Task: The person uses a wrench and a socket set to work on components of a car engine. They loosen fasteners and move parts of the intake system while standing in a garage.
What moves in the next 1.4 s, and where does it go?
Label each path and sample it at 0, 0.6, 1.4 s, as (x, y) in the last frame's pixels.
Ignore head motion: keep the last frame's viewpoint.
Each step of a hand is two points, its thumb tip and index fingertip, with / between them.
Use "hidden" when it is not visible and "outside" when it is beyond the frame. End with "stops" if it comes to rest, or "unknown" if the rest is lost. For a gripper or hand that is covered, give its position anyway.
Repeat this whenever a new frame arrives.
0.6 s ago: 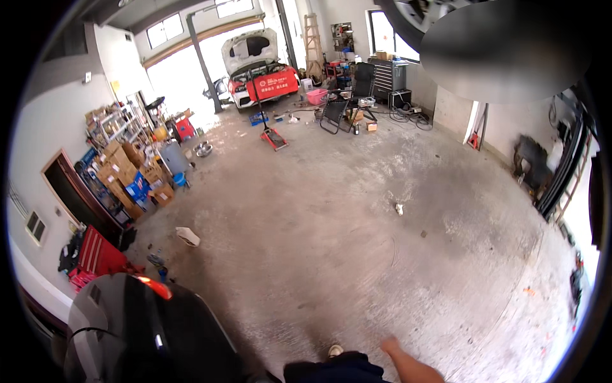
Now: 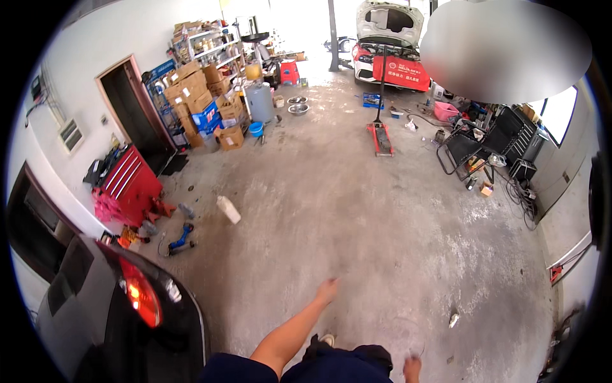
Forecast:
left hand: (339, 287)/(338, 286) (421, 193)/(418, 195) (498, 166)/(498, 167)
right hand: (404, 364)/(406, 359) (451, 244)/(452, 244) (510, 185)/(510, 190)

